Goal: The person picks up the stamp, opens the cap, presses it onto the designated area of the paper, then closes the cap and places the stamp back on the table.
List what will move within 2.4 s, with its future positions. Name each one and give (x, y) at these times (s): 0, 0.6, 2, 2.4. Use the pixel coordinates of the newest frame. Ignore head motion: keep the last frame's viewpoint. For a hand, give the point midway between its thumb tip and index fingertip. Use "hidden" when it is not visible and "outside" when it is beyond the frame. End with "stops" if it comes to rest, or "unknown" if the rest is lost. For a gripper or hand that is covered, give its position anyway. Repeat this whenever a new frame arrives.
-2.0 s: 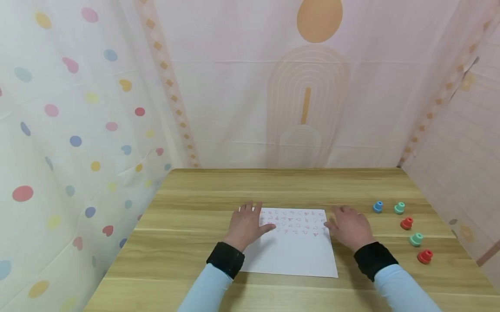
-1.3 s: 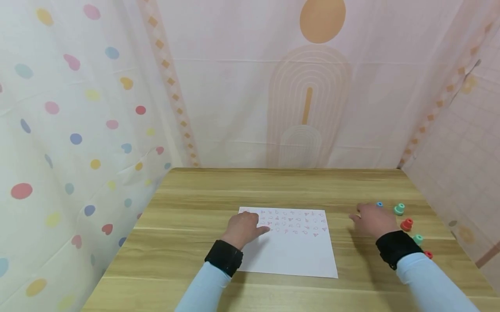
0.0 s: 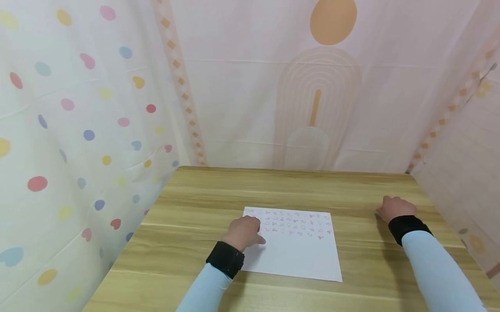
blue stamp: hidden hidden (347, 207) (335, 211)
left hand: (249, 237) (250, 238) (260, 235) (267, 232)
right hand: (370, 207) (369, 212) (333, 208) (319, 211)

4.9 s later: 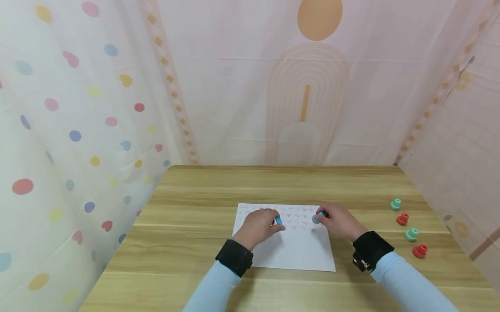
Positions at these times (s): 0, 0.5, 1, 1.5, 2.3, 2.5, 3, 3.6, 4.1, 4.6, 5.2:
blue stamp: (319, 217) (325, 224) (321, 226) (322, 227) (322, 227) (321, 227) (321, 227) (321, 227) (321, 227) (320, 213) (301, 217)
right hand: (303, 217) (311, 226) (309, 228) (308, 229) (308, 230) (308, 230) (308, 230) (308, 229) (308, 229) (304, 215) (286, 219)

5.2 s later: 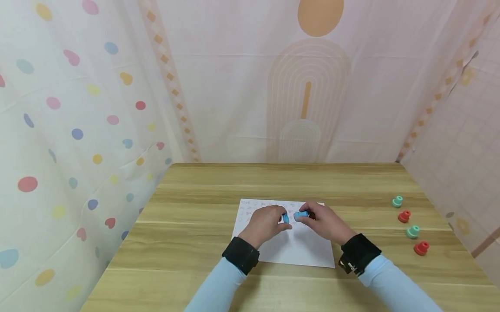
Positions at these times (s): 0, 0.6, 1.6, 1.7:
blue stamp: (302, 215) (295, 217) (309, 211) (314, 208)
blue stamp cap: (286, 218) (288, 219) (303, 213) (309, 210)
left hand: (277, 223) (279, 224) (270, 221) (267, 222)
right hand: (287, 216) (279, 220) (293, 211) (299, 208)

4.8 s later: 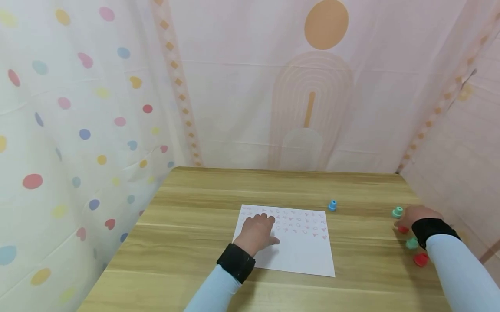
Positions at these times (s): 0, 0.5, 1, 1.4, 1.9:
red stamp: (403, 229) (404, 230) (397, 226) (375, 213) (345, 213)
red stamp cap: (402, 231) (403, 232) (396, 228) (373, 218) (341, 217)
right hand: (388, 224) (390, 229) (385, 222) (360, 216) (328, 216)

